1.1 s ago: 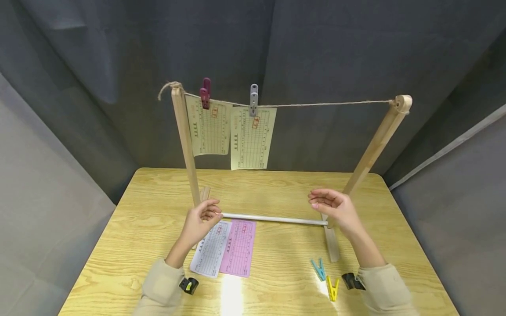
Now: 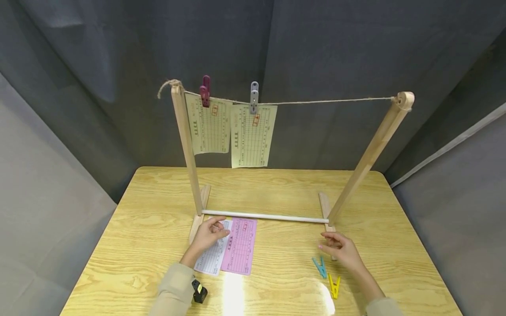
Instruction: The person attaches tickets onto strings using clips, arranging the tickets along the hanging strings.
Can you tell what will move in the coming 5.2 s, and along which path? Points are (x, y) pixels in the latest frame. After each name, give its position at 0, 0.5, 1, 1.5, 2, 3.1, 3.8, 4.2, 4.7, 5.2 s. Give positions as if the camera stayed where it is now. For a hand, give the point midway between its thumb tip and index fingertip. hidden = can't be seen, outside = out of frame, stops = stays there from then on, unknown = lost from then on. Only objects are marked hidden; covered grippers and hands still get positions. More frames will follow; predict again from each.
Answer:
pink paper ticket: (240, 246) (240, 246) (240, 246) (240, 246) (239, 246) (241, 241) (242, 236) (244, 230) (246, 226) (250, 222)
light blue clothespin: (321, 268) (321, 268) (320, 265) (320, 258) (323, 246) (320, 238) (318, 238) (318, 238) (317, 237) (319, 232)
left hand: (235, 223) (238, 223) (239, 223) (242, 220) (245, 222) (246, 222) (246, 216) (248, 215) (250, 214) (253, 210)
right hand: (326, 237) (327, 257) (325, 263) (326, 257) (329, 239) (325, 232) (324, 229) (323, 230) (322, 229) (325, 225)

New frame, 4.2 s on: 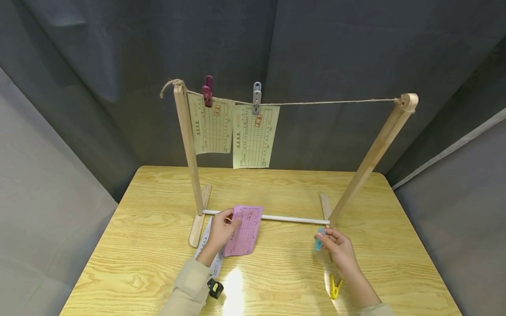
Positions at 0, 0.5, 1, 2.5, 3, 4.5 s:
pink paper ticket: (245, 231) (248, 226) (252, 223) (266, 200) (270, 191) (293, 156)
light blue clothespin: (319, 240) (318, 238) (321, 234) (333, 205) (336, 191) (349, 144)
left hand: (249, 215) (251, 214) (254, 210) (265, 187) (267, 177) (287, 142)
right hand: (324, 231) (324, 230) (327, 226) (339, 200) (341, 186) (356, 142)

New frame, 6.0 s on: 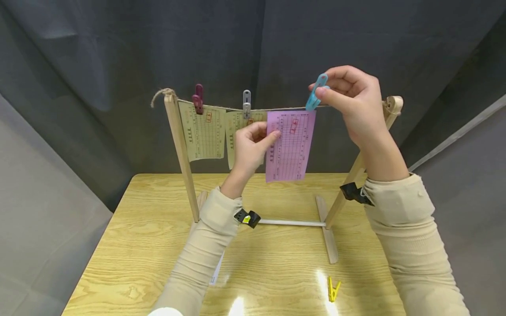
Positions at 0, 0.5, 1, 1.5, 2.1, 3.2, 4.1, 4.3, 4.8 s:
light blue clothespin: (316, 92) (306, 90) (299, 95) (296, 100) (294, 104) stops
left hand: (284, 131) (284, 131) (283, 130) (283, 130) (284, 129) (283, 129) (281, 131) (280, 132) (268, 139)
right hand: (323, 88) (312, 85) (305, 89) (301, 93) (299, 97) (297, 98) (305, 95) (314, 92) (337, 121)

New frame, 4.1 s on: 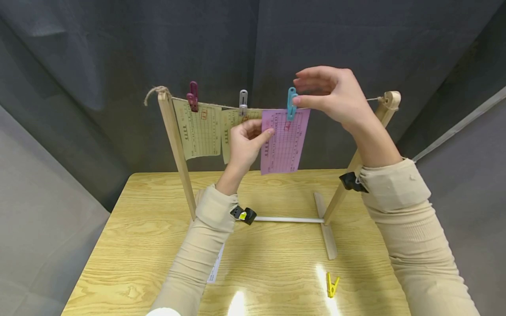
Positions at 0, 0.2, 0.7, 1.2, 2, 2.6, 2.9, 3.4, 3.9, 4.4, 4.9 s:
left hand: (278, 128) (277, 129) (265, 136) (255, 153) (243, 178) (238, 193) (237, 201) (231, 207) (224, 213) (220, 218) (218, 222)
right hand: (301, 91) (311, 89) (334, 118) (341, 148) (343, 182) (344, 201) (345, 208) (346, 221) (345, 233) (340, 246) (340, 260)

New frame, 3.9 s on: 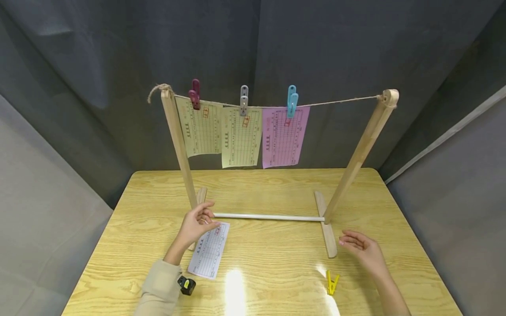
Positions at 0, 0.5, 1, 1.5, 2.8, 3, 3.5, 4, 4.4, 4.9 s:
white paper ticket: (209, 249) (209, 249) (209, 249) (209, 249) (209, 249) (209, 249) (212, 244) (214, 246) (214, 243) (212, 236)
yellow clothespin: (332, 284) (332, 284) (332, 284) (331, 285) (330, 272) (329, 268) stops
left hand: (225, 212) (221, 219) (219, 223) (218, 222) (216, 224) (216, 224) (216, 231) (219, 232) (224, 225) (224, 222)
right hand: (347, 234) (342, 246) (341, 261) (337, 267) (338, 259) (337, 257) stops

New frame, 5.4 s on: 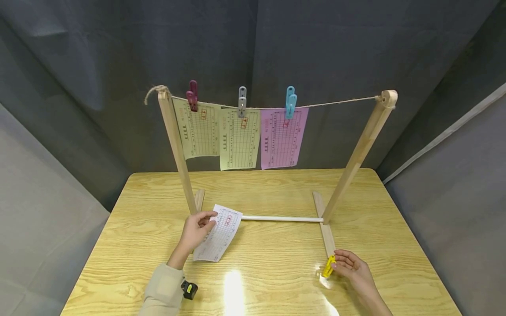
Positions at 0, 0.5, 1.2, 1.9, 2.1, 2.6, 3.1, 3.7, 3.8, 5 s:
white paper ticket: (218, 233) (224, 231) (229, 223) (237, 215) (240, 214) (251, 210) (267, 205) (283, 190) (286, 186) (318, 160)
yellow clothespin: (329, 267) (330, 263) (335, 255) (338, 238) (340, 231) (349, 209) (365, 182) (373, 155) (375, 150) (375, 99)
left hand: (224, 217) (226, 212) (231, 209) (236, 202) (239, 201) (248, 196) (263, 191) (276, 174) (280, 170) (309, 143)
right hand: (338, 254) (338, 252) (342, 244) (348, 230) (350, 223) (358, 203) (376, 177) (387, 150) (389, 145) (390, 97)

